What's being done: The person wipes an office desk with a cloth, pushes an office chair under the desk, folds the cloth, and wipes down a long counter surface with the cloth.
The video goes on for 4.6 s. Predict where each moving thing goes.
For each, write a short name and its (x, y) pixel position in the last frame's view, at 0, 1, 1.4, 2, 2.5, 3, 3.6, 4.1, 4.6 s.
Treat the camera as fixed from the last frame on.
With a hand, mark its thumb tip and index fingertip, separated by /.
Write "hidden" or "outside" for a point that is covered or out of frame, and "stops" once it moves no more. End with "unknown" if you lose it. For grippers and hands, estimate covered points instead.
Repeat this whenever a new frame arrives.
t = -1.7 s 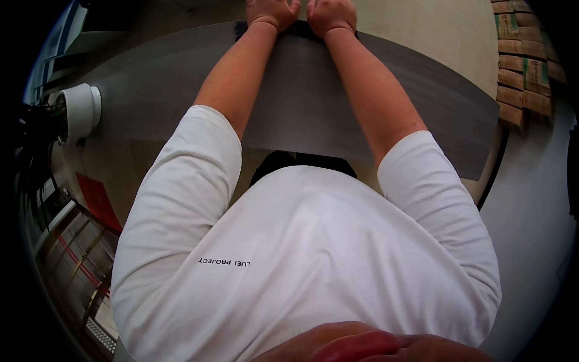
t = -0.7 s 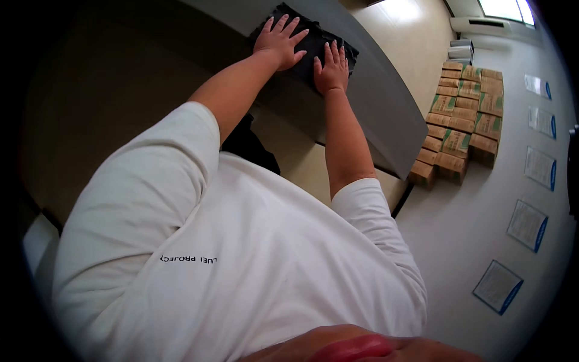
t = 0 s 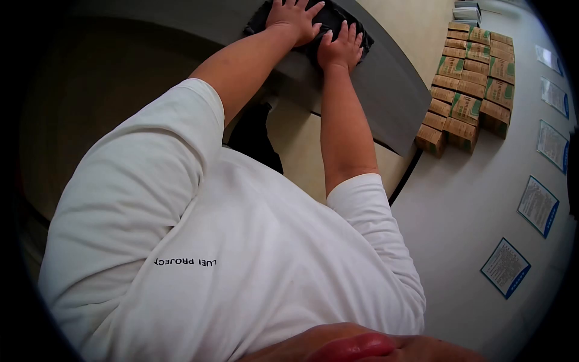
dark gray cloth: (318, 32) (378, 41) (362, 69) (365, 89) (439, 142) (399, 128) (430, 197) (411, 170) (383, 144)
left hand: (319, 26)/(317, 1) (383, 28)/(383, 11) (362, 78)/(363, 57) (360, 112)/(357, 83) (412, 166)/(427, 141) (386, 137)/(385, 120) (417, 200)/(419, 192) (401, 172)/(397, 164) (374, 145)/(367, 139)
right hand: (327, 33)/(344, 22) (385, 37)/(394, 31) (360, 79)/(375, 64) (357, 117)/(370, 85) (425, 183)/(448, 147) (395, 155)/(406, 132) (421, 209)/(434, 201) (412, 180)/(416, 177) (389, 164)/(390, 154)

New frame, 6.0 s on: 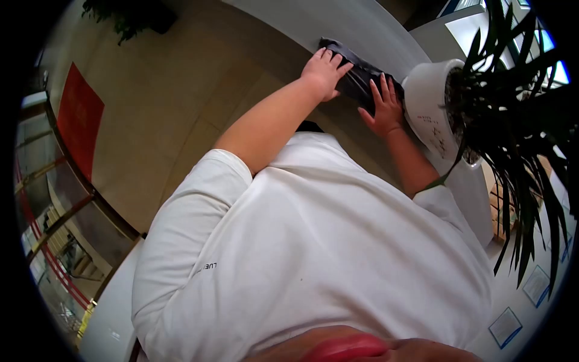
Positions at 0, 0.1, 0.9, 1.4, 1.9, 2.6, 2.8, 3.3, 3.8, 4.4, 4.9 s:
dark gray cloth: (360, 80) (358, 75) (350, 52) (347, 54) (340, 34) (439, 160) (439, 166) (420, 137) (294, 3) outside (356, 39)
left hand: (338, 91)/(349, 62) (337, 87)/(348, 60) (327, 49)/(341, 35) (321, 51)/(340, 34) (326, 39)/(327, 26) (437, 177)/(448, 179) (440, 183)/(451, 180) (411, 137)/(424, 127) (282, 10)/outside outside (357, 36)/(362, 14)
right hand: (361, 108)/(372, 79) (361, 103)/(371, 77) (363, 72)/(378, 63) (358, 72)/(380, 60) (331, 41)/(346, 25) (439, 172)/(452, 165) (441, 179)/(454, 173) (425, 141)/(439, 136) (305, 4)/outside outside (361, 41)/(374, 32)

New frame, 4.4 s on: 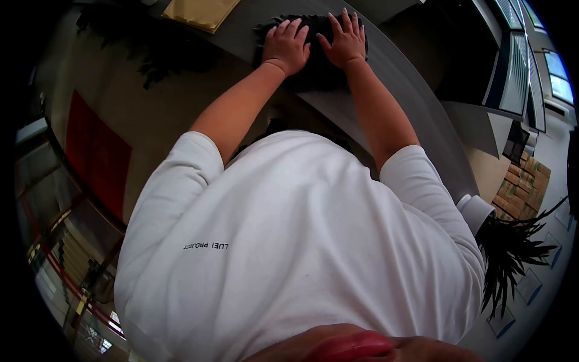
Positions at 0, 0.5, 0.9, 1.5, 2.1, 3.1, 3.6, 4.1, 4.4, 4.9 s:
dark gray cloth: (313, 52) (410, 127) (442, 190) (442, 182) (439, 194) (443, 215) (440, 193) (436, 145) (439, 121) (441, 116)
left hand: (308, 44)/(307, 25) (411, 123)/(418, 101) (440, 196)/(451, 182) (437, 192)/(446, 175) (434, 198)/(442, 184) (436, 220)/(443, 207) (435, 192)/(436, 178) (439, 135)/(443, 117) (449, 110)/(449, 96) (452, 104)/(448, 95)
right hand: (317, 35)/(328, 14) (415, 130)/(425, 119) (440, 197)/(450, 193) (435, 189)/(450, 180) (433, 201)/(445, 187) (439, 223)/(451, 212) (436, 208)/(446, 195) (440, 152)/(451, 143) (447, 122)/(456, 117) (450, 113)/(456, 109)

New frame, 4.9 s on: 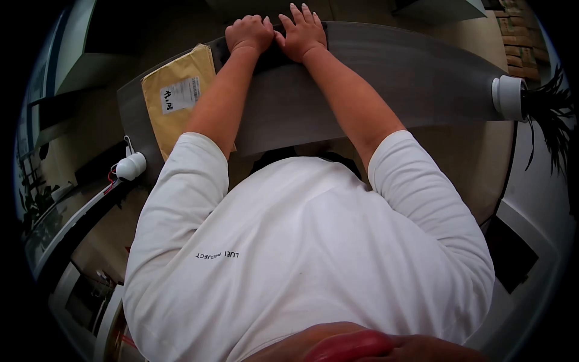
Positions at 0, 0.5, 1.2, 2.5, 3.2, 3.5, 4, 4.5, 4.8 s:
dark gray cloth: (275, 50) (316, 100) (343, 117) (375, 60) (407, 120) (409, 104) (412, 52) (418, 46) (434, 63)
left hand: (267, 20)/(257, 18) (309, 95)/(293, 72) (338, 123)/(327, 100) (375, 54)/(362, 31) (404, 127)/(396, 108) (409, 108)/(399, 87) (417, 40)/(406, 18) (423, 23)/(413, 1) (438, 56)/(431, 34)
right hand: (275, 34)/(283, 15) (322, 111)/(331, 82) (351, 123)/(366, 102) (379, 60)/(385, 40) (407, 134)/(422, 114) (412, 108)/(425, 90) (418, 42)/(427, 31) (425, 27)/(427, 19) (439, 57)/(443, 43)

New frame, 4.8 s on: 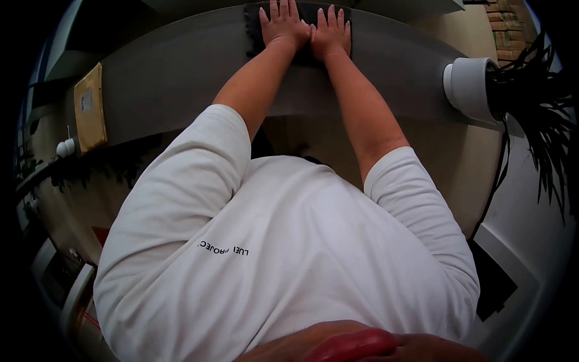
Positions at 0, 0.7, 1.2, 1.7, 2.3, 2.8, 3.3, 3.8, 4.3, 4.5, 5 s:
dark gray cloth: (303, 34) (346, 89) (352, 57) (364, 28) (379, 35) (400, 89) (407, 102) (399, 62) (337, 52) (341, 43) (347, 27)
left hand: (304, 22)/outside (345, 92)/(327, 69) unknown
right hand: (310, 24)/(322, 8) (354, 96)/(365, 76) (362, 52)/(372, 36) (374, 4)/outside (390, 23)/(393, 14) (403, 97)/(416, 80) (411, 113)/(423, 96) (407, 80)/(415, 66) (362, 136)/(373, 134) (346, 184)/(348, 189) (343, 166)/(343, 169)

